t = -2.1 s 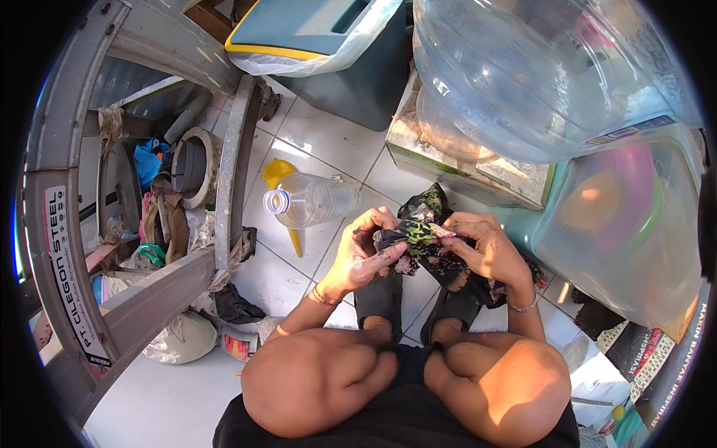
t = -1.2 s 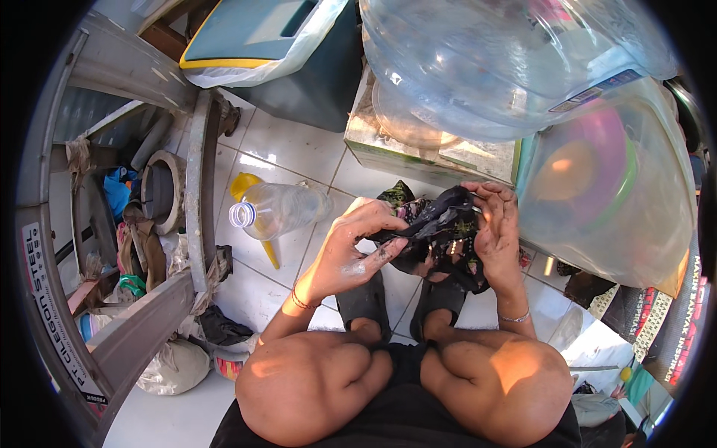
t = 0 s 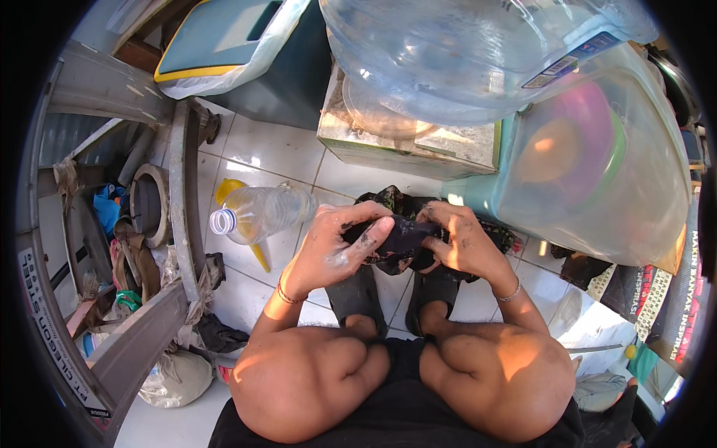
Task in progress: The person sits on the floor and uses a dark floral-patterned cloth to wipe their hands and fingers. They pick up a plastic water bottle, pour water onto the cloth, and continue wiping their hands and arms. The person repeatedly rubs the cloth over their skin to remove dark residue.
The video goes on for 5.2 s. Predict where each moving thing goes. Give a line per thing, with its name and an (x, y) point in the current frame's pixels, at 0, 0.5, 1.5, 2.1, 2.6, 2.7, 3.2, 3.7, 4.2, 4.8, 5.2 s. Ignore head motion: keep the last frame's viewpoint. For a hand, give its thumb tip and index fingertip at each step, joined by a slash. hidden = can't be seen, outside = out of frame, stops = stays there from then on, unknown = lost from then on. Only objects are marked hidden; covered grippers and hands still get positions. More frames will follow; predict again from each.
dark floral-patterned cloth: (403, 233) (416, 225) (389, 229) (392, 223) (389, 221) stops
left hand: (393, 225)/(388, 219) (411, 239)/(407, 218) (373, 255)/(382, 242) (380, 255)/(371, 249) (351, 235)/(356, 237) (353, 231)/(363, 229) (363, 234)/(367, 230) (393, 241)/(385, 239) (381, 269)/(378, 266) (384, 256)/(385, 243) (397, 245)/(387, 237)
right hand: (423, 251)/(417, 215) (440, 204)/(420, 207) (397, 256)/(402, 197) (398, 228)/(404, 223) (397, 244)/(403, 233) (401, 241)/(406, 233) (393, 246)/(397, 238) (392, 216)/(400, 217) (372, 223)/(386, 235) (380, 242)/(386, 229) (391, 217)/(400, 221)

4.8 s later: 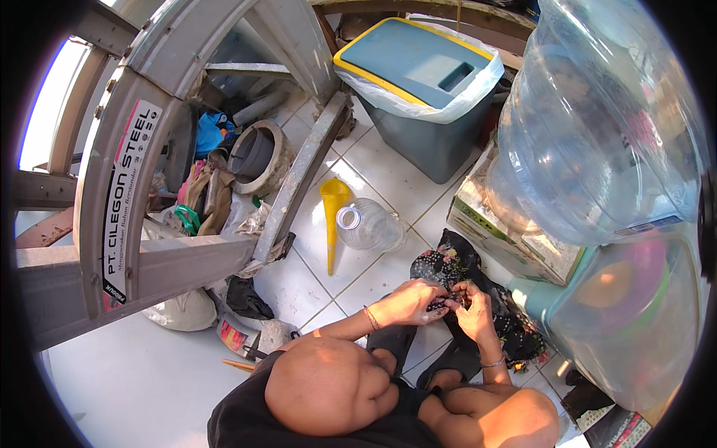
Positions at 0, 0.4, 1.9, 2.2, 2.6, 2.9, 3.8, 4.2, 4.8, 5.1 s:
dark floral-patterned cloth: (459, 286) (463, 284) (453, 302) (441, 306) (452, 301) (478, 318) (475, 317) (481, 317) (478, 319) (483, 323)
left hand: (444, 314)/(450, 304) (458, 311)/(453, 300) (348, 358)/(337, 357) (345, 312)/(340, 306) (425, 352)/(428, 337) (416, 325)/(433, 317) (429, 321)/(443, 313) (445, 332)/(456, 328) (458, 336)/(470, 336) (465, 329)/(469, 323)
right hand: (443, 302)/(453, 294) (464, 285)/(468, 293) (490, 293)/(487, 300) (477, 286)/(481, 295) (448, 339)/(477, 304) (493, 380)/(508, 376) (468, 415)/(479, 399) (456, 339)/(467, 327) (477, 360)/(477, 361) (492, 362)/(492, 363)

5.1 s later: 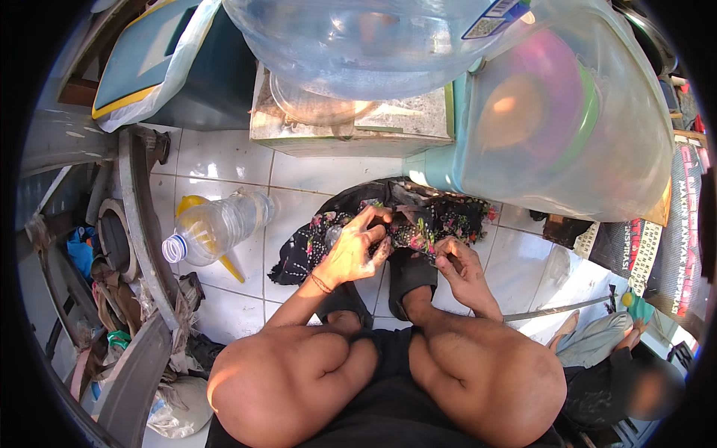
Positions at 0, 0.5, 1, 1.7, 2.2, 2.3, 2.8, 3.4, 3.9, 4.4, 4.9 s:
dark floral-patterned cloth: (398, 226) (394, 226) (392, 224) (333, 240) (412, 224) (422, 226) (358, 234) (344, 251) (331, 250) (337, 258) (316, 269)
left hand: (386, 243)/(385, 236) (349, 212)/(346, 210) (328, 215)/(322, 213) (313, 271)/(301, 258) (326, 263)/(316, 273) (337, 263)/(325, 274) (373, 288)/(363, 290) (277, 310)/(269, 301) (226, 284)/(234, 281) (254, 328)/(249, 323) (260, 274)/(268, 278)
right hand: (436, 258)/(438, 258) (456, 264)/(458, 261) (479, 256)/(485, 234) (343, 259)/(337, 249) (330, 262)/(338, 258) (341, 264)/(352, 258) (384, 260)/(388, 259) (449, 303)/(445, 288) (399, 301)/(376, 273) (372, 261)/(360, 232) (369, 248)/(360, 223)

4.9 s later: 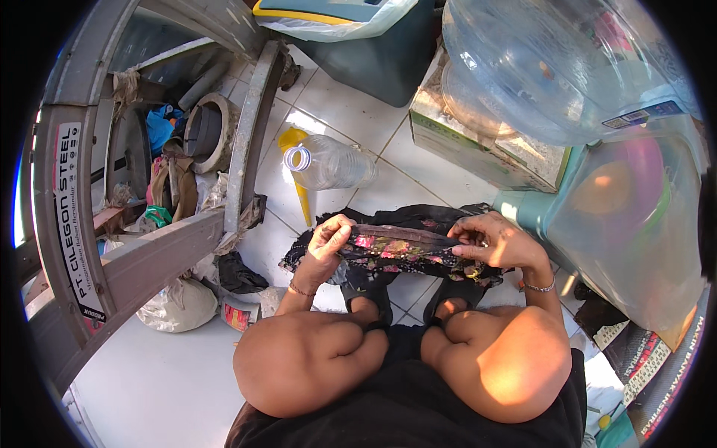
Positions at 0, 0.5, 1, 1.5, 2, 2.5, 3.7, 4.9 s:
dark floral-patterned cloth: (398, 244) (398, 248) (397, 248) (379, 248) (401, 238) (400, 246) (380, 240) (374, 238)
left hand: (344, 224)/(347, 232) (358, 223)/(350, 233) (332, 224)/(365, 222) (327, 312)/(341, 306) (352, 242)/(345, 214) (371, 234)/(373, 231) (393, 241)/(357, 236) (379, 171)/(338, 123)
right hand: (452, 247)/(453, 224) (437, 250)/(443, 226) (429, 265)/(431, 251) (444, 213)/(450, 200) (448, 207)/(427, 171) (454, 249)/(449, 216) (417, 224)/(405, 201) (397, 165)/(381, 135)

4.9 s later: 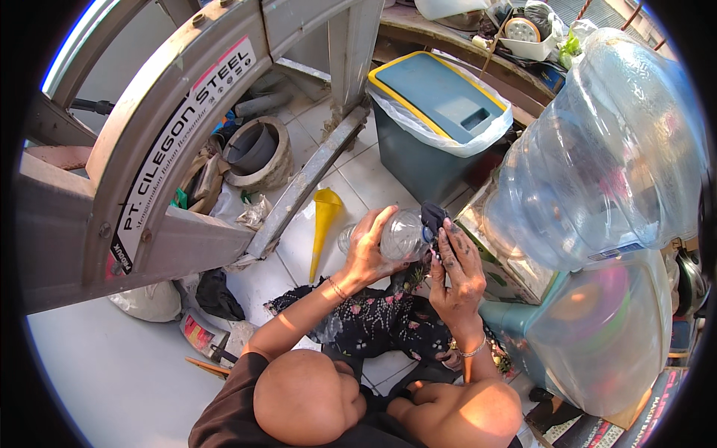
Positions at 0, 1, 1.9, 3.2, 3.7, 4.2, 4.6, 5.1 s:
dark floral-patterned cloth: (403, 308) (416, 308) (418, 313) (427, 315) stops
clear plastic water bottle: (387, 237) (358, 254) (391, 252) (381, 224) stops
left hand: (410, 256)/(398, 205) (385, 264)/(406, 223) (407, 269)/(400, 219) (419, 279)/(405, 271) (442, 284)/(434, 276) (444, 278)/(435, 264) (437, 282)/(425, 254) (433, 285)/(422, 252)
right hand: (439, 257)/(439, 230) (456, 261)/(456, 247) (459, 251)/(459, 233) (449, 293)/(454, 279) (442, 296)/(446, 285) (443, 290)/(449, 281) (443, 293)/(444, 283) (447, 282)/(449, 278)

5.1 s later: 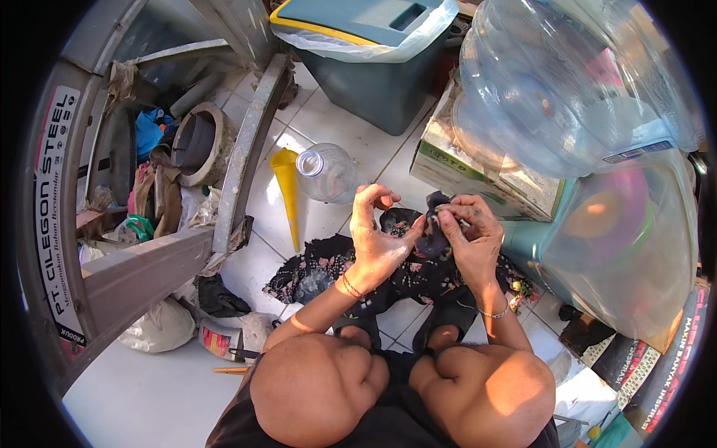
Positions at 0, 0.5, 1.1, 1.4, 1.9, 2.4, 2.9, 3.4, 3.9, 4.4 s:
dark floral-patterned cloth: (420, 260) (407, 269) (412, 269) (407, 273) (409, 273) (412, 273) (414, 268) (408, 273) (424, 266) (416, 257)
left hand: (418, 223)/(389, 191) (424, 217)/(397, 193) (426, 208)/(414, 210) (426, 202)/(412, 198) (410, 195)/(398, 187) (414, 196)/(405, 188) (423, 195)/(412, 187) (413, 188)/(400, 179) (434, 224)/(424, 170) (441, 287)/(434, 184)
right hand: (431, 218)/(433, 212) (417, 244)/(420, 235) (419, 243)/(428, 232) (418, 242)/(427, 233) (408, 252)/(414, 244) (414, 246)/(422, 239) (415, 240)/(423, 229) (412, 254)/(416, 239) (444, 247)/(452, 231) (427, 236)/(432, 223)

